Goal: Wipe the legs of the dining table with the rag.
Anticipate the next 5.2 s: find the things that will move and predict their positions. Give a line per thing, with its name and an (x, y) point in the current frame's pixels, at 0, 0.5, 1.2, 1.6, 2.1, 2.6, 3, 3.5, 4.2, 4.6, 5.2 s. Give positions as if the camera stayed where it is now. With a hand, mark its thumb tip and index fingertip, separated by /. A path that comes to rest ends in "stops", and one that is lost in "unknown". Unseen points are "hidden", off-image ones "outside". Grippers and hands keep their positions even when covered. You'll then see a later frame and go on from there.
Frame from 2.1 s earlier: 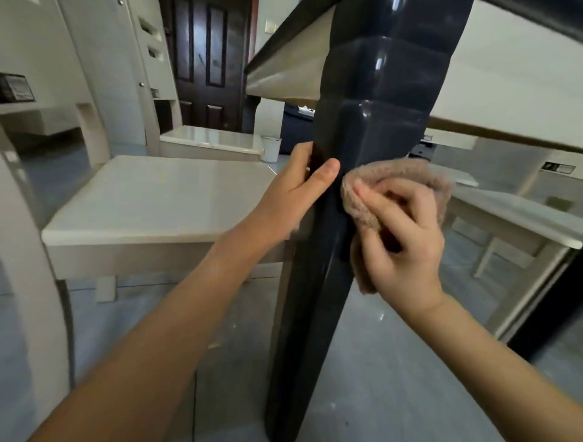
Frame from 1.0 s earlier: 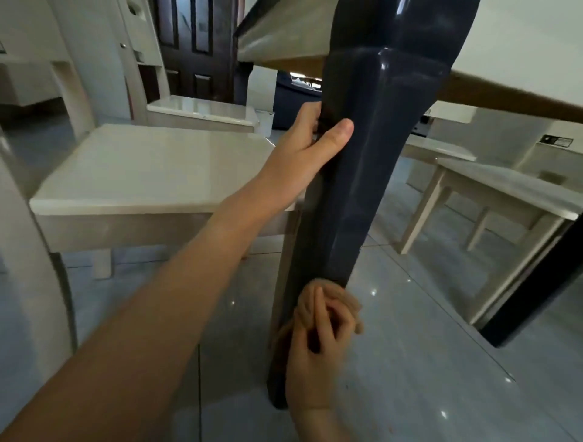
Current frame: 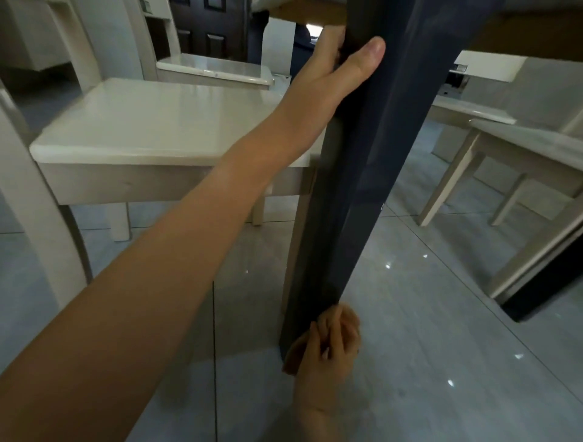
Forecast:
brown cleaning rag: (323, 330) (305, 345) (398, 126) hidden hidden hidden hidden hidden hidden outside outside
left hand: (366, 49)/(370, 48) (367, 71)/(373, 76) (381, 58)/(371, 56) unknown
right hand: (320, 325)/(339, 306) (313, 323)/(326, 315) (422, 80)/(426, 85) unknown

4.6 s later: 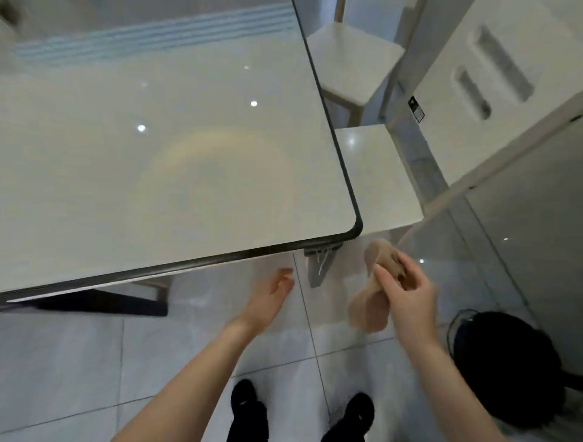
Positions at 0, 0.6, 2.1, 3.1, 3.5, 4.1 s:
brown cleaning rag: (373, 290) (338, 269) (334, 254) (331, 254) (326, 261) (339, 256)
left hand: (293, 279)/(296, 271) (315, 241)/(323, 231) (314, 252)/(307, 239) (316, 265)/(308, 242) (314, 257)/(310, 239) (314, 254)/(307, 243)
right hand: (375, 270)/(388, 251) (342, 262)/(349, 251) (325, 250)/(320, 252) (316, 249)/(310, 248) (317, 262)/(308, 259) (338, 258)/(338, 252)

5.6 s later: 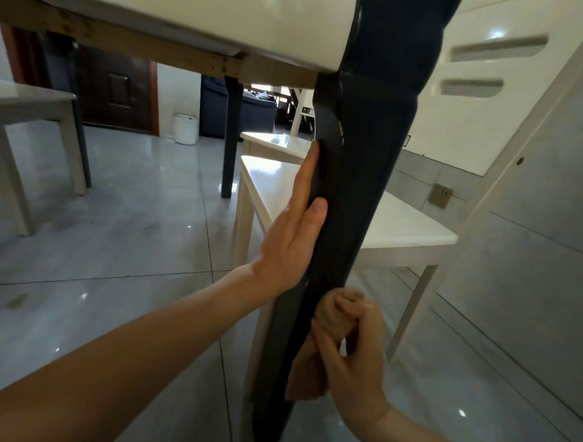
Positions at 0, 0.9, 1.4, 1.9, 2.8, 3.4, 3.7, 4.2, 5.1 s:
brown cleaning rag: (323, 337) (296, 358) (307, 342) (338, 223) (285, 398) (290, 341) (282, 346) (317, 279) (276, 399)
left hand: (323, 193)/(314, 150) (319, 198)/(311, 157) (325, 197)/(319, 152) (330, 203)/(325, 154) (317, 201)/(309, 156) (318, 194)/(309, 147) (322, 198)/(311, 145) (325, 194)/(319, 141) (319, 194)/(309, 146)
right hand: (320, 323)/(335, 306) (304, 326)/(330, 321) (314, 310)/(341, 304) (325, 218)/(344, 183) (308, 365)/(313, 368) (319, 321)/(332, 313) (292, 329)/(312, 323) (344, 249)/(371, 232) (299, 380)/(306, 378)

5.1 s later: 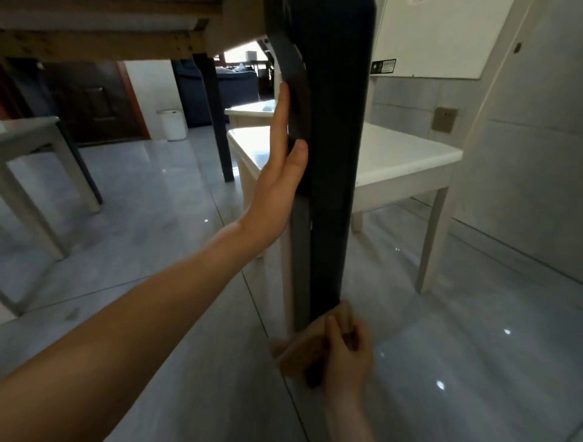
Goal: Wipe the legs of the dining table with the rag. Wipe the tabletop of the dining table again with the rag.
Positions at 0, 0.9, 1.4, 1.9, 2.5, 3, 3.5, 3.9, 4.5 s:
brown cleaning rag: (312, 342) (328, 249) (342, 171) (328, 306) (315, 345) (390, 51) hidden hidden hidden
left hand: (300, 137)/(279, 92) (305, 135)/(293, 82) (313, 140)/(298, 87) (305, 143)/(287, 93) (300, 142)/(284, 96) (292, 149)/(309, 123) unknown

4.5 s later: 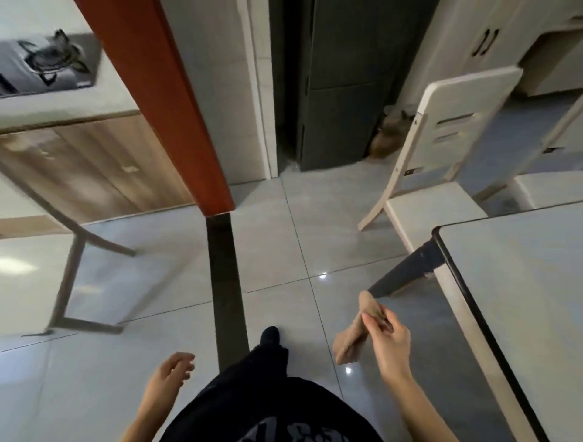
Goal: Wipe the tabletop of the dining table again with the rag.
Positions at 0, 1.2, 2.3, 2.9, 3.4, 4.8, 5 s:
brown cleaning rag: (357, 330) (369, 118) (461, 69) (540, 65) outside outside outside
left hand: (190, 360)/(197, 363) (255, 129)/(259, 130) (390, 57)/(394, 60) (482, 44)/(487, 43) (530, 43)/(534, 44) outside outside
right hand: (364, 316)/(371, 306) (374, 109)/(380, 110) (463, 70)/(470, 66) (544, 65)/(553, 62) outside outside outside

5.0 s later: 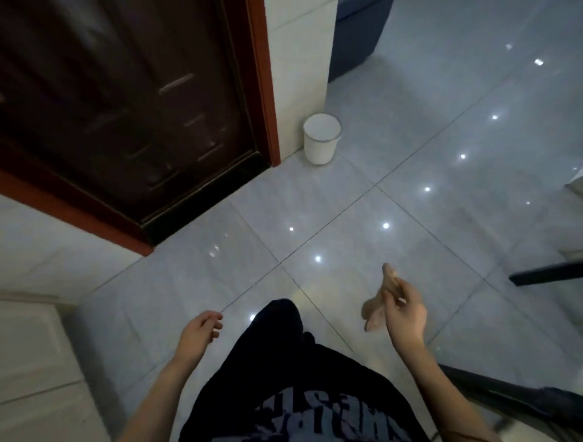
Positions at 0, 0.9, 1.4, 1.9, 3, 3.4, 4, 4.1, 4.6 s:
brown cleaning rag: (380, 299) (511, 226) outside outside outside outside outside outside outside
left hand: (215, 321)/(224, 324) (427, 132)/(434, 136) (515, 105)/(521, 109) outside outside outside outside outside outside
right hand: (387, 293)/(392, 282) (519, 229)/(532, 228) outside outside outside outside outside outside outside

